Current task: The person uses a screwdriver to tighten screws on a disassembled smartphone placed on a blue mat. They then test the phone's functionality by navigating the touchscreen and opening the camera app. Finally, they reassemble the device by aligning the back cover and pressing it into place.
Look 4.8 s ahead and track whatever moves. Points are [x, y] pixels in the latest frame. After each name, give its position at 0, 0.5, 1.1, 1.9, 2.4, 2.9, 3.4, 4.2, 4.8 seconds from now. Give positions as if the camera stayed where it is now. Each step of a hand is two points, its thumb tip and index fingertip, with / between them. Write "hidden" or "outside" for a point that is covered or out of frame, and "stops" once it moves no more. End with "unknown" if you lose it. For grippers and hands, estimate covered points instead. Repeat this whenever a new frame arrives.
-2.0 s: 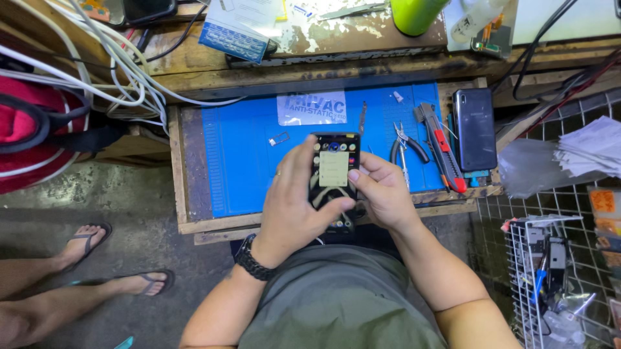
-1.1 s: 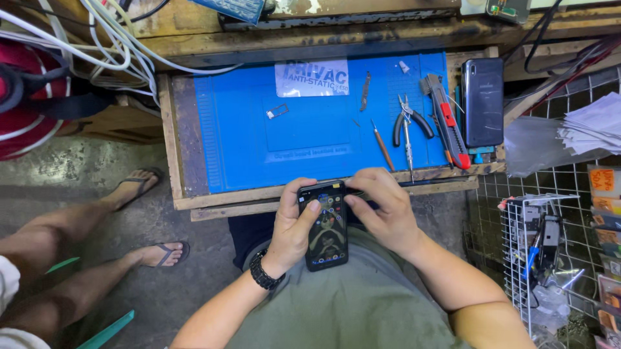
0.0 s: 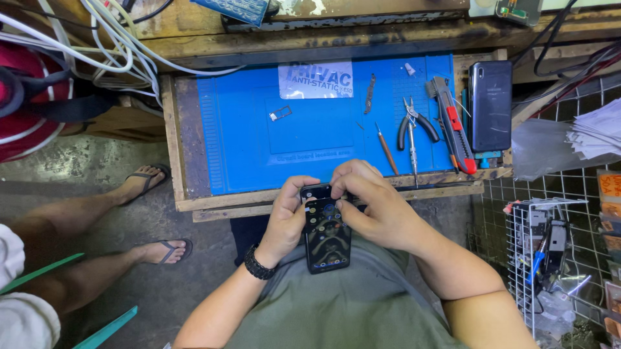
black smartphone with lit screen: [326, 229] [327, 233] [330, 234] [317, 231] [339, 250] [333, 246] [333, 246] [341, 247] [344, 240]
left hand: [311, 198]/[317, 182] [323, 217]/[320, 190] [323, 218]/[322, 197] [299, 200]/[298, 194] [308, 250]/[309, 236] [318, 243]/[315, 237] [320, 245]/[320, 237] [332, 248]/[329, 246] [338, 252]/[326, 243]
right hand: [341, 205]/[338, 196] [351, 188]/[345, 179] [345, 208]/[338, 193] [333, 221]/[323, 214] [345, 240]/[341, 232] [353, 241]/[347, 231] [353, 243]/[348, 233] [359, 242]/[356, 235] [370, 229]/[366, 222]

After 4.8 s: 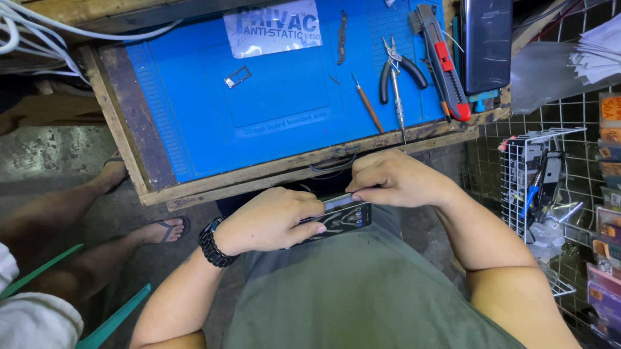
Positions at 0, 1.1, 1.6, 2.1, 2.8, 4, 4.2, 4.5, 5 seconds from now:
black smartphone with lit screen: [330, 218] [329, 178] [322, 172] [309, 172] [306, 168] [329, 139] [332, 134] [337, 125] [331, 129]
left hand: [324, 232]/[311, 223] [315, 199]/[312, 193] [307, 193]/[303, 193] [285, 175]/[301, 169] [287, 158]/[308, 156] [307, 130]/[326, 134] [309, 125]/[321, 130] [314, 118]/[318, 126] [313, 127]/[320, 133]
right hand: [358, 202]/[353, 193] [356, 144]/[348, 137] [360, 138]/[352, 131] [355, 142]/[346, 121] [357, 150]/[348, 143] [343, 174]/[334, 164] [346, 174]/[336, 166] [341, 187]/[333, 182] [361, 183]/[358, 170]

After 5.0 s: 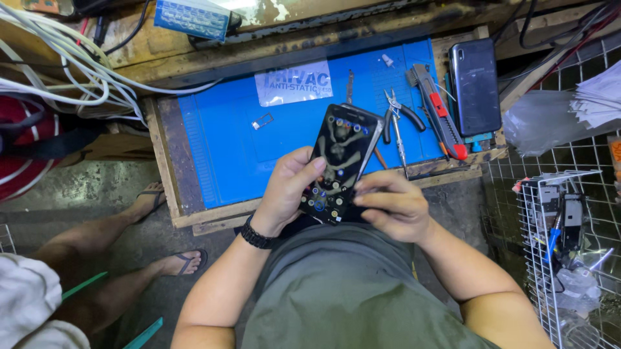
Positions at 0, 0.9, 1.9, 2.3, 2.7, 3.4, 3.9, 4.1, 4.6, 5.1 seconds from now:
black smartphone with lit screen: [339, 163] [331, 164] [319, 154] [313, 151] [305, 151] [287, 154] [280, 149] [280, 147] [281, 148] [285, 147]
left hand: [323, 161]/[329, 166] [324, 179]/[318, 147] [299, 173]/[311, 155] [299, 168]/[305, 152] [277, 167]/[268, 152] [272, 161]/[261, 150] [271, 153]/[259, 143] stops
right hand: [364, 210]/[361, 198] [370, 145]/[370, 130] [358, 156]/[352, 144] [357, 152]/[348, 140] [357, 149]/[348, 139] [319, 166]/[298, 152] [314, 159]/[291, 144] [314, 160]/[292, 144] [316, 160]/[292, 143] [314, 156]/[295, 138]

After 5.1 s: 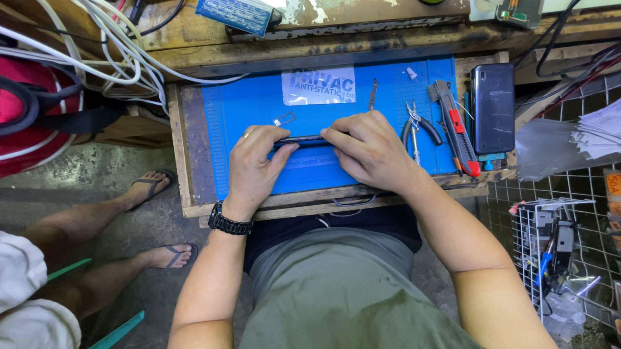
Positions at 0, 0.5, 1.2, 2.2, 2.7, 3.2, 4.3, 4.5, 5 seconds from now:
black smartphone with lit screen: [310, 141] [317, 140] [297, 157] [302, 168] [304, 164] [318, 146] [314, 153] stops
small black SIM tray: [285, 118] [285, 118] [285, 118] hidden hidden [357, 99] [346, 123] [341, 123] [325, 132]
tiny white SIM card: [277, 122] [277, 122] [277, 122] [277, 122] [277, 122] [277, 122] hidden hidden [320, 133]
left hand: [295, 146]/[286, 135] [301, 136]/[273, 100] [279, 168]/[280, 147] [299, 181]/[304, 173] [305, 177]/[308, 166] [321, 141]/[321, 129] [277, 125]/[271, 123] [288, 129]/[282, 126] [319, 140]/[318, 130]
right hand: [337, 152]/[323, 133] [345, 140]/[339, 127] [336, 165]/[330, 152] [278, 121]/[293, 105] [300, 114]/[302, 105] [364, 106]/[366, 101] [354, 123]/[347, 117] [348, 125]/[341, 119] [332, 131]/[326, 129]

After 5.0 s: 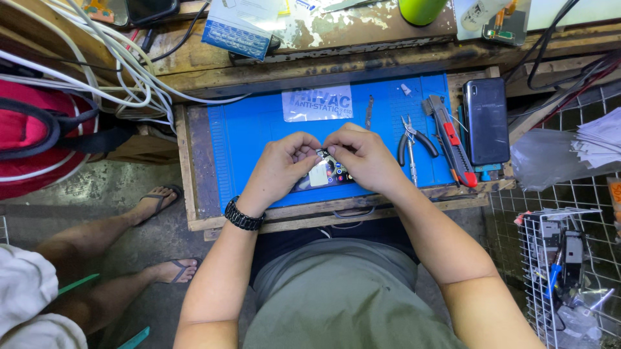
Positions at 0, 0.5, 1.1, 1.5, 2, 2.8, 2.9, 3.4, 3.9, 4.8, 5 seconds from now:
black smartphone with lit screen: [314, 172] [314, 172] [314, 172] [314, 172] [319, 173] [320, 176] [319, 176] [322, 177] [321, 170] [313, 157] [316, 157]
small black SIM tray: [324, 150] [322, 140] [320, 142] [327, 135] [353, 136] [347, 150] [346, 151] hidden hidden hidden hidden
left hand: [319, 158]/[318, 149] [319, 150]/[317, 148] [313, 149]/[318, 156] [316, 161]/[307, 144] [317, 196]/[320, 149] [317, 199]/[323, 162] [317, 198]/[323, 162] [318, 192]/[323, 162] [316, 199]/[318, 152] [315, 177]/[304, 148] [316, 177]/[307, 146]
right hand: [331, 150]/[325, 148] [326, 143]/[328, 133] [321, 151]/[318, 131] [331, 143]/[330, 124] [356, 139]/[359, 127] [353, 154]/[351, 141] [353, 155]/[349, 142] [350, 180]/[347, 160] [351, 156]/[346, 135] [376, 134]/[376, 116] [383, 136]/[384, 117]

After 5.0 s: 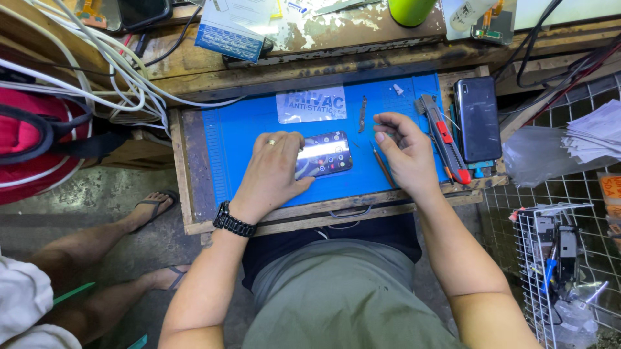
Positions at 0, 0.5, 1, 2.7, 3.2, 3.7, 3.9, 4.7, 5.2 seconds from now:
clear plastic screen film: hidden hidden hidden hidden hidden hidden hidden [282, 89] [325, 224]
left hand: [311, 177]/[302, 146] [311, 176]/[296, 133] [270, 171]/[260, 159] [303, 186]/[288, 148] [295, 186]/[282, 160] [288, 182]/[279, 165] [285, 181]/[278, 167] [263, 177]/[260, 168] [301, 254]/[321, 208]
right hand: [376, 135]/[378, 117] [377, 142]/[378, 124] [304, 25]/[312, 19] unknown

